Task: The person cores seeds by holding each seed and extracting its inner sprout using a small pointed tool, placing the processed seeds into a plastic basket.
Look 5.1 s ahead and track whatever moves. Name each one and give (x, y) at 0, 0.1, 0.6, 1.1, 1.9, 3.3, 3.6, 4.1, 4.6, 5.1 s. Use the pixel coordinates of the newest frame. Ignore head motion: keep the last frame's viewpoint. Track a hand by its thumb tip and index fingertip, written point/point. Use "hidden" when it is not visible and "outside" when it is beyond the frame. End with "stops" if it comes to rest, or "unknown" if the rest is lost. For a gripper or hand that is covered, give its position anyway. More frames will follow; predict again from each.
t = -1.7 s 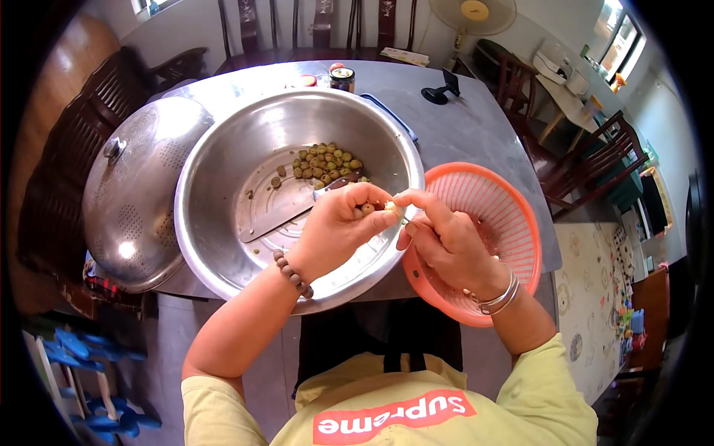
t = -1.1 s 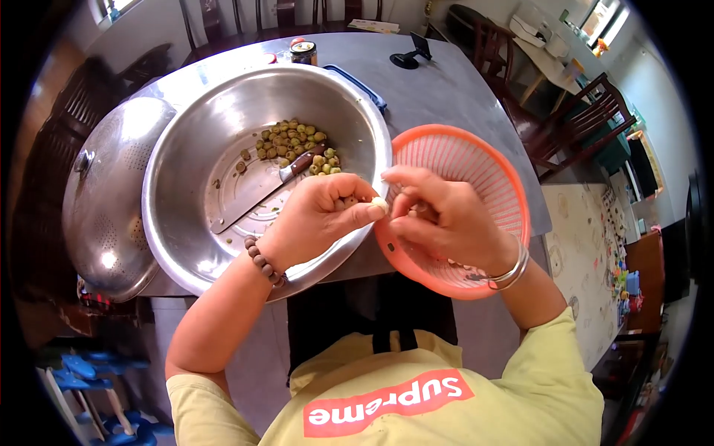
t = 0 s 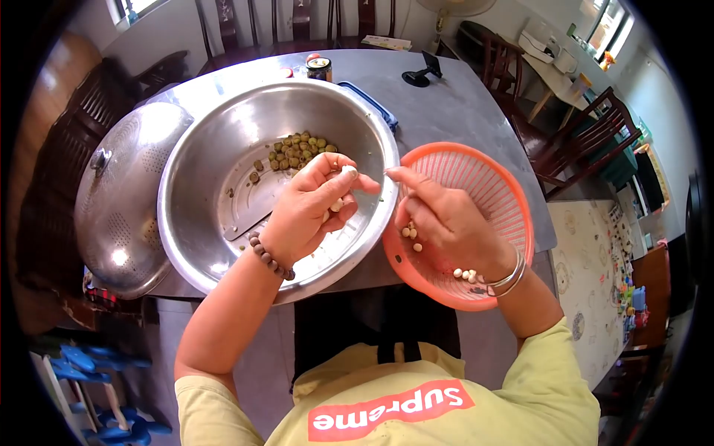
small pointed metal tool: (399, 190) (385, 193) (373, 191) (372, 191) hidden (431, 226) (432, 250) (416, 237) (393, 219) (359, 194)
peeled lotus seed: (349, 172) (349, 171) (354, 177) (354, 175) (426, 198) hidden hidden hidden hidden hidden
peeled lotus seed: hidden hidden hidden hidden (342, 192) (334, 178) (331, 175) (332, 176) stops
left hand: (346, 170)/(358, 168) (343, 171)/(350, 169) (346, 181)/(361, 163) (347, 177)/(358, 166) (336, 173)/(350, 176) (327, 181)/(335, 171) (325, 177)/(332, 168) (327, 175)/(334, 166) (331, 177)/(344, 163) (330, 177)/(338, 171)
right hand: (415, 203)/(392, 176) (404, 211)/(378, 179) (395, 206)/(368, 175) (393, 207)/(367, 174) (446, 211)/(431, 199) (434, 229)/(432, 221) (446, 267)/(449, 256) (429, 204)/(433, 199) (418, 192)/(402, 168) (379, 212)/(352, 183)

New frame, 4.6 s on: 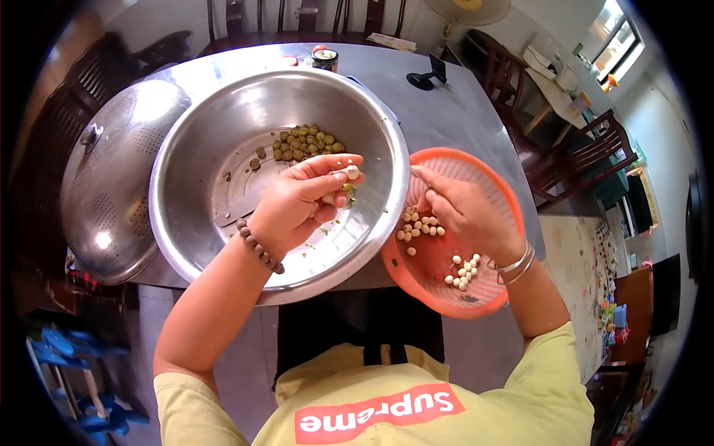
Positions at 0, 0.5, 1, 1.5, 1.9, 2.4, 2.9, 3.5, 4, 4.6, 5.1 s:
small pointed metal tool: (401, 222) (374, 193) (371, 194) (372, 194) (372, 195) (372, 196) (374, 199) (378, 203) (380, 206) (382, 212) (386, 206)
peeled lotus seed: (351, 172) (354, 174) (354, 176) (357, 179) (356, 182) (356, 182) (355, 182) (359, 185) (366, 192) (373, 204) (377, 196)
left hand: (345, 173)/(359, 160) (346, 174)/(355, 168) (343, 174)/(359, 169) (343, 178)/(359, 174) (345, 176)/(356, 180) (346, 178)/(354, 183) (347, 178)/(358, 175) (354, 185)/(363, 179) (365, 192)/(365, 191) (373, 203)/(368, 206) (358, 177)/(359, 187)
right hand: (431, 196)/(416, 171) (394, 214)/(367, 182) (391, 210)/(366, 179) (391, 211)/(369, 179) (390, 211)/(369, 185) (390, 212)/(368, 185) (392, 213)/(368, 185) (395, 218)/(371, 182) (392, 216)/(373, 189) (385, 218)/(381, 202) (394, 213)/(385, 193)

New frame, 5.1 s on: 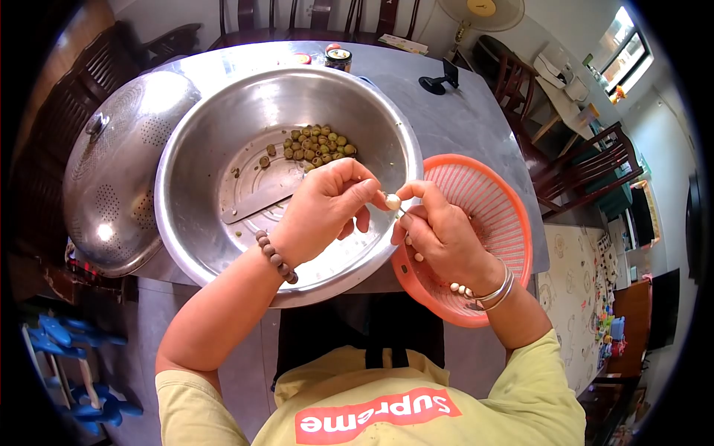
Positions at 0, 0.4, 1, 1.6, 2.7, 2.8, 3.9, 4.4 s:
peeled lotus seed: (393, 202) (391, 197) (386, 196) (386, 185) (390, 186) (389, 187) (396, 191) (396, 197)
left hand: (375, 181)/(376, 191) (389, 202)/(386, 193) (390, 197)/(385, 192) (394, 189)/(392, 188) (384, 177)/(397, 191) (383, 177)/(395, 193) (390, 186)/(400, 189) (396, 202)/(400, 199)
right hand: (408, 219)/(401, 199) (405, 214)/(398, 194) (405, 216)/(393, 185) (410, 219)/(398, 183) (416, 220)/(402, 184) (417, 221)/(402, 184) (424, 228)/(405, 181) (422, 227)/(410, 191)

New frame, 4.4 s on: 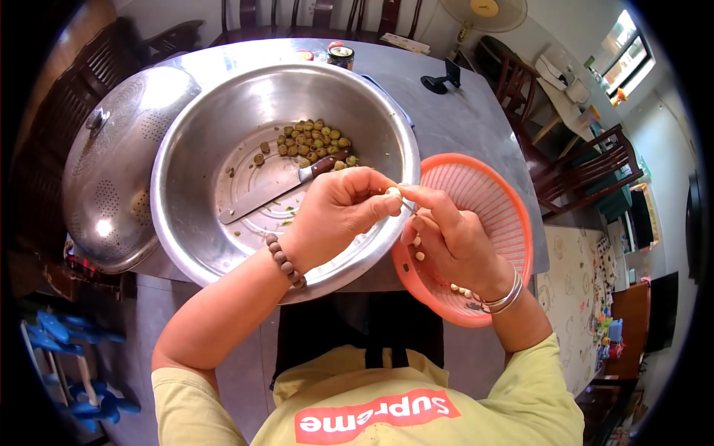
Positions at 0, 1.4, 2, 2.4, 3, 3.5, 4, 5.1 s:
small pointed metal tool: (409, 206) (412, 205) (426, 216) (419, 213) (416, 213) (416, 209) (422, 221) hidden
peeled lotus seed: (393, 195) (395, 193) (403, 197) (400, 199) (400, 198) (403, 193) (414, 212) (442, 203)
left hand: (393, 201)/(397, 198) (399, 198)/(402, 198) (409, 202)/(414, 208) (407, 208)/(405, 207) (406, 203)/(406, 204) (407, 200)/(407, 208) (405, 202)/(400, 206) (388, 178)/(394, 191)
right hand: (419, 226)/(407, 190) (426, 231)/(405, 179) (442, 231)/(410, 189) (432, 235)/(409, 188) (423, 233)/(412, 187) (417, 222)/(416, 186) (429, 227)/(427, 204) (445, 206)/(448, 205)

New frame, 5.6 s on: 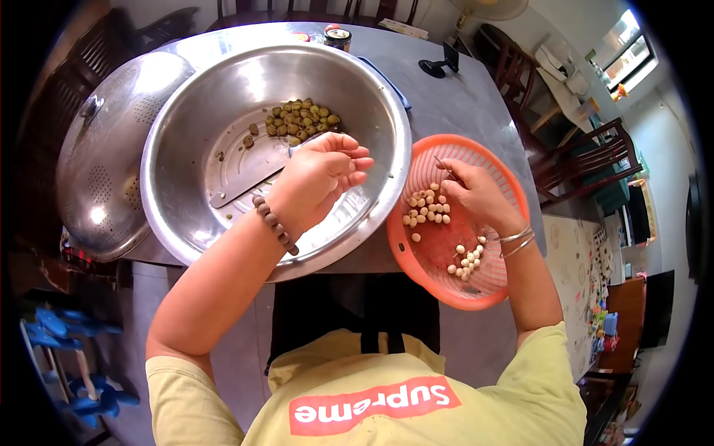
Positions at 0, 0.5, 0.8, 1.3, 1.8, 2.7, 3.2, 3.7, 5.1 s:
small pointed metal tool: (444, 168) (414, 174) (396, 173) (398, 174) (426, 174) (453, 162) (430, 169) (398, 178) (391, 178)
peeled lotus seed: hidden (369, 151) (373, 154) (378, 156) (394, 174) hidden hidden hidden hidden
peeled lotus seed: hidden hidden hidden hidden hidden (337, 179) (352, 164) (367, 156) (368, 159)
left hand: (355, 161)/(359, 145) (367, 151)/(372, 142) (366, 151)/(379, 143) (369, 151)/(381, 147) (389, 170)/(384, 169) (327, 131)/(347, 146) (354, 168)/(367, 153) (362, 153)/(377, 151) (358, 150)/(385, 164)
right hand: (446, 181)/(440, 165) (418, 190)/(404, 149) (410, 195)/(394, 160) (408, 191)/(396, 152) (418, 192)/(412, 168) (451, 181)/(452, 177) (436, 185)/(424, 161) (414, 195)/(396, 163) (409, 199)/(388, 163)

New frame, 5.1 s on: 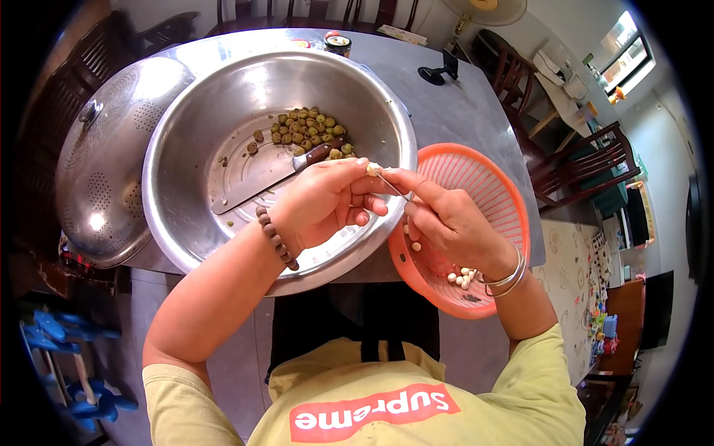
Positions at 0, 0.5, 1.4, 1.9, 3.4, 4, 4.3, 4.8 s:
small pointed metal tool: (395, 188) (392, 188) (392, 185) (391, 185) (399, 186) (392, 165) (398, 165) (399, 162)
peeled lotus seed: (373, 169) (370, 171) (373, 166) (373, 167) (382, 163) (402, 181) (408, 177) (411, 176)
left hand: (363, 161)/(389, 175) (364, 162)/(383, 173) (367, 152)/(375, 166) (370, 155)/(374, 165) (386, 169)/(384, 171) (405, 188)/(402, 188) (383, 150)/(392, 153) (397, 177)/(390, 177)
right hand: (413, 210)/(392, 174) (415, 207)/(387, 173) (410, 209)/(388, 173) (410, 212)/(385, 182) (415, 210)/(396, 163) (412, 197)/(400, 168) (413, 195)/(412, 165) (416, 195)/(418, 167)

